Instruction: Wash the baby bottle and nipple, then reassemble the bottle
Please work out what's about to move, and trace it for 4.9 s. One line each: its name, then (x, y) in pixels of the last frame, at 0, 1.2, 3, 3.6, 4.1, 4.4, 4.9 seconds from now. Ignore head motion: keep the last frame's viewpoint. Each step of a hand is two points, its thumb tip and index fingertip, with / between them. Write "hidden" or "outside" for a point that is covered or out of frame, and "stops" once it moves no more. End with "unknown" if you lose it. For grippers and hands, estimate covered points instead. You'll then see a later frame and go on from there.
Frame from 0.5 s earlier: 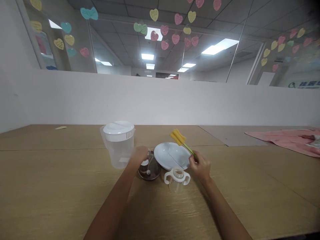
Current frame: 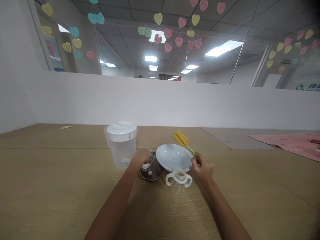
yellow sponge brush with green handle: (186, 145) (191, 147) hidden hidden hidden (197, 174) (197, 174)
clear baby bottle with white handles: (178, 182) (168, 148) (196, 187) (181, 182) stops
bottle straw with weighted ball: (151, 167) (151, 167) (151, 167) (151, 167) (151, 167) (150, 173) (166, 145)
thin wire straw brush: (175, 160) (175, 160) (175, 160) (175, 160) (179, 158) (187, 153) (195, 156)
left hand: (153, 159)/(151, 156) (174, 151)/(175, 138) (200, 199)/(206, 179) (189, 186)/(191, 170) (160, 159)/(158, 162) (158, 162)/(156, 163) (163, 147)/(163, 151)
right hand: (195, 158)/(193, 156) (200, 157)/(194, 155) (191, 166)/(193, 170) (181, 160)/(179, 164) (185, 156)/(183, 162) (205, 149)/(197, 153) (219, 152)/(206, 153)

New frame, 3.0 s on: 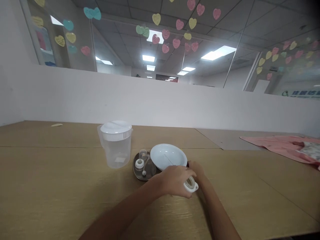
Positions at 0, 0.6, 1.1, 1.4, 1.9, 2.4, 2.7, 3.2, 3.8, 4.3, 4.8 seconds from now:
clear baby bottle with white handles: (189, 186) (175, 182) stops
bottle straw with weighted ball: (146, 165) (146, 165) (146, 165) (143, 173) (160, 144) (172, 153) (173, 152) (176, 153) (173, 152) (173, 152) (177, 153)
thin wire straw brush: (170, 159) (170, 159) (172, 158) (180, 153) (188, 156) (187, 156) (186, 154) (185, 155) (181, 153) stops
left hand: (192, 198)/(198, 179) (182, 186)/(184, 170) (154, 159)/(152, 162) (153, 162)/(150, 163) (158, 147)/(157, 152) (169, 152)/(170, 154) (169, 154)/(169, 156) (171, 154)/(173, 156) (169, 151)/(172, 153) (170, 152)/(173, 154) (172, 153)/(175, 155)
right hand: (184, 166)/(186, 170) (175, 160)/(173, 165) (179, 156)/(177, 162) (198, 150)/(191, 154) (212, 152)/(199, 154) (214, 151)/(203, 157) (215, 151)/(202, 157) (201, 147)/(195, 152) (190, 149)/(187, 159) (189, 149)/(186, 158) (181, 152)/(178, 161)

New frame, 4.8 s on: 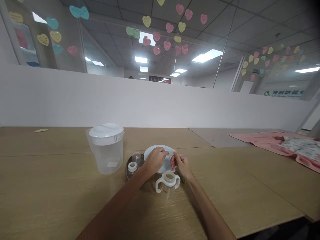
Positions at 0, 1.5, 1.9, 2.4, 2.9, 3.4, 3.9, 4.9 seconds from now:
bottle straw with weighted ball: (169, 155) (156, 147) (155, 142) (170, 151) (175, 153) (170, 151) (160, 156) (170, 163)
thin wire straw brush: (171, 156) (173, 154) (174, 155) (176, 155) (182, 156) (176, 157) (171, 158) (178, 158)
left hand: (166, 154)/(169, 157) (167, 155)/(170, 155) (158, 145)/(161, 145) (168, 152)/(172, 151) (175, 158)/(177, 157) (169, 151)/(173, 152) (158, 157)/(160, 160) (170, 162)/(172, 166)
right hand: (174, 153)/(172, 162) (180, 153)/(180, 165) (201, 147)/(200, 158) (179, 155)/(178, 161) (190, 153)/(187, 163) (211, 155)/(205, 161) (188, 154)/(183, 161) (182, 155)/(179, 161)

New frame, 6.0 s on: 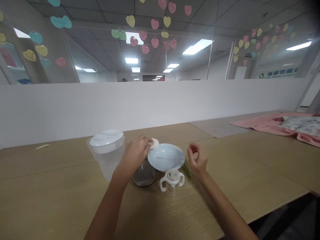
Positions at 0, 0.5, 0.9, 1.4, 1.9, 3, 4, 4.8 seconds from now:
bottle nipple with white screw collar: (154, 143) (189, 161) (203, 158) (177, 173) (174, 172) (173, 172) (170, 171) (171, 170)
left hand: (149, 144)/(152, 145) (184, 164)/(185, 166) (166, 164)/(164, 150) (174, 185)/(170, 169) (174, 185)/(170, 171) (176, 184)/(170, 171) (173, 182)/(167, 168) (172, 180)/(166, 164)
right hand: (187, 150)/(188, 146) (183, 156)/(178, 156) (195, 153)/(194, 154) (176, 173)/(177, 166) (175, 177)/(173, 166) (179, 174)/(174, 168) (176, 184)/(174, 177) (172, 172)/(175, 165)

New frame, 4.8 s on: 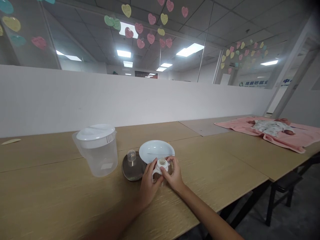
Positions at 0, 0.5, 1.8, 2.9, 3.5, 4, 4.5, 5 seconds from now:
clear dome bottle cap: (131, 157) (131, 157) (131, 157) (161, 164) stops
left hand: (162, 174)/(157, 159) (162, 173)/(159, 161) (158, 165)/(154, 151) (161, 165)/(163, 156) (163, 170)/(161, 158) (163, 171)/(157, 159) (162, 174)/(155, 159) (162, 177)/(155, 159)
right hand: (163, 167)/(165, 160) (160, 168)/(164, 160) (173, 161)/(170, 161) (166, 164)/(164, 167) (167, 166)/(164, 162) (166, 169)/(163, 159) stops

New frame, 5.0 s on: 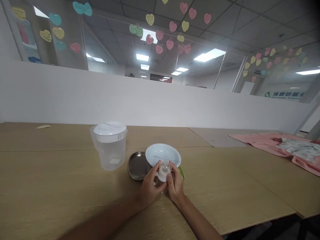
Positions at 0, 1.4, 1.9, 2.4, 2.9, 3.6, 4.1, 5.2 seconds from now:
clear dome bottle cap: (165, 168) (165, 167) (166, 167) (164, 166) (165, 168) (166, 164) (176, 153) hidden
right hand: (169, 175)/(169, 163) (161, 175)/(169, 162) (161, 175)/(169, 162) (160, 175)/(169, 161) (161, 174)/(165, 162) (157, 167)/(163, 164) (173, 151)/(172, 150) (164, 177)/(158, 158)

